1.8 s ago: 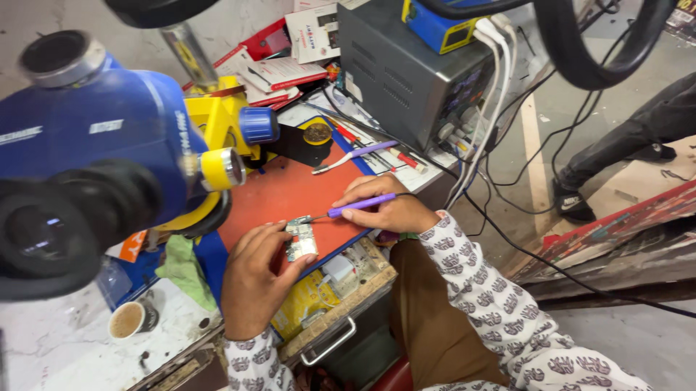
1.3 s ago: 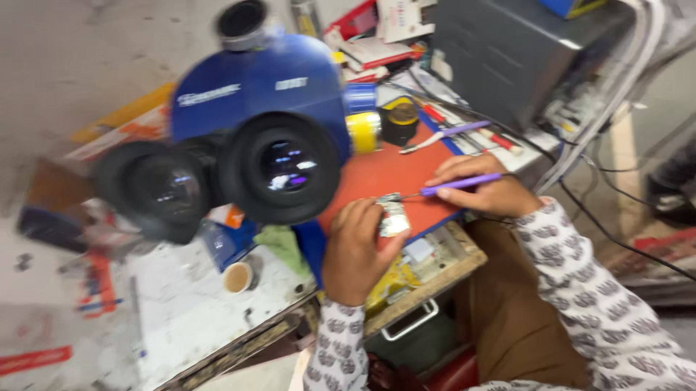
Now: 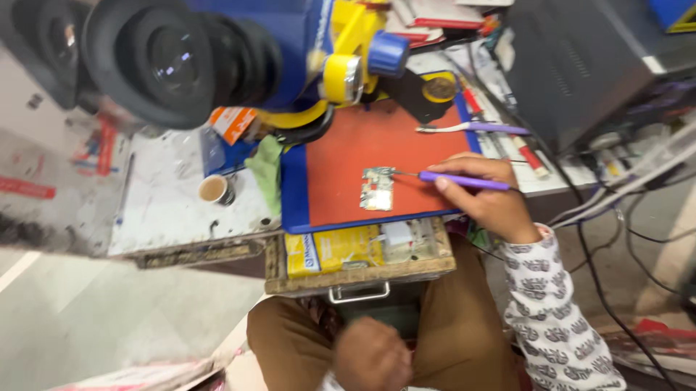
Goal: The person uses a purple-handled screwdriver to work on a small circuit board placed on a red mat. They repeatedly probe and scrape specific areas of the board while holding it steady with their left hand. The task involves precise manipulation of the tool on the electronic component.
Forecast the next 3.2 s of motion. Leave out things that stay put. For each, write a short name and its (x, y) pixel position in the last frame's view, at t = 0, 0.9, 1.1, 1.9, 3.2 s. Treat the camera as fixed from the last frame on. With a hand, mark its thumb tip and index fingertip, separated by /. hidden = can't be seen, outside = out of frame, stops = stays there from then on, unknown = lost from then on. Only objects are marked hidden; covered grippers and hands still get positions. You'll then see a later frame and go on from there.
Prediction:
purple-handled tool with metal tip: (455, 180) (459, 199) (451, 184) (468, 205) (454, 183)
left hand: (403, 343)/(399, 332) (407, 306)/(403, 304) (405, 324)/(401, 321) (400, 302)/(396, 298) unknown
right hand: (439, 181)/(432, 173) (445, 203)/(437, 191) (438, 189)/(429, 180) (456, 209)/(447, 197) (442, 187)/(429, 177)

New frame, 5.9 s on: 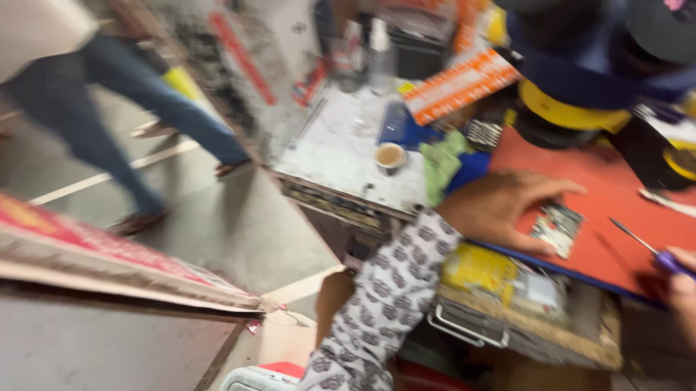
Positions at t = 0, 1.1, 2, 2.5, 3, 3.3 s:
purple-handled tool with metal tip: (674, 266) (670, 287) (667, 280) stops
left hand: (549, 254)/(581, 187) (539, 257)/(581, 191) (535, 255)/(574, 198) (536, 252)/(574, 199) (534, 255)/(570, 202) (534, 255)/(570, 203)
right hand: (664, 281)/(662, 271) (644, 282)/(642, 269) (644, 272)/(642, 257) stops

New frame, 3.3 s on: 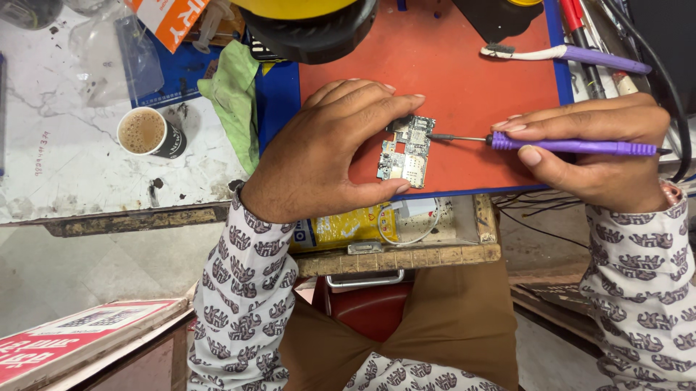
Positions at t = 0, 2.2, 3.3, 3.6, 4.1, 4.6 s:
purple-handled tool with metal tip: (548, 144) (526, 96) (513, 74) (523, 75) (542, 93) (553, 119)
small circuit board: (407, 151) (412, 152) (403, 149) (408, 148) (413, 160) (415, 164)
left hand: (402, 187)/(416, 101) (407, 186)/(420, 103) (401, 190)/(409, 113) (405, 192)/(414, 114) (410, 203)/(418, 124) (414, 205)/(421, 128)
right hand: (520, 146)/(517, 129) (534, 103)/(520, 93) (514, 77)/(499, 66) (519, 76)/(505, 62) (535, 99)/(523, 78) (533, 121)/(522, 100)

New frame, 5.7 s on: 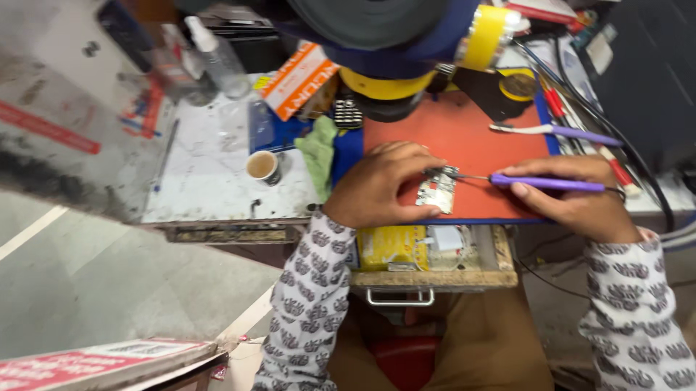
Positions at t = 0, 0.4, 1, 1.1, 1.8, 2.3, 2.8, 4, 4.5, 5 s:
purple-handled tool with metal tip: (533, 182) (526, 181) (523, 182) stops

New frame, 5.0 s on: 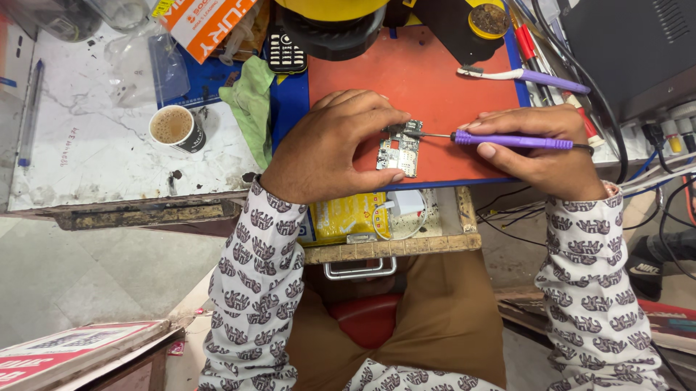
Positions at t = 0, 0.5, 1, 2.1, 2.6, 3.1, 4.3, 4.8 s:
left hand: (400, 176)/(406, 119) (399, 176)/(405, 120) (398, 177)/(405, 121) (400, 177)/(405, 113) (399, 177)/(405, 115) (398, 177)/(404, 115) (399, 178)/(405, 116) (387, 173)/(402, 100)

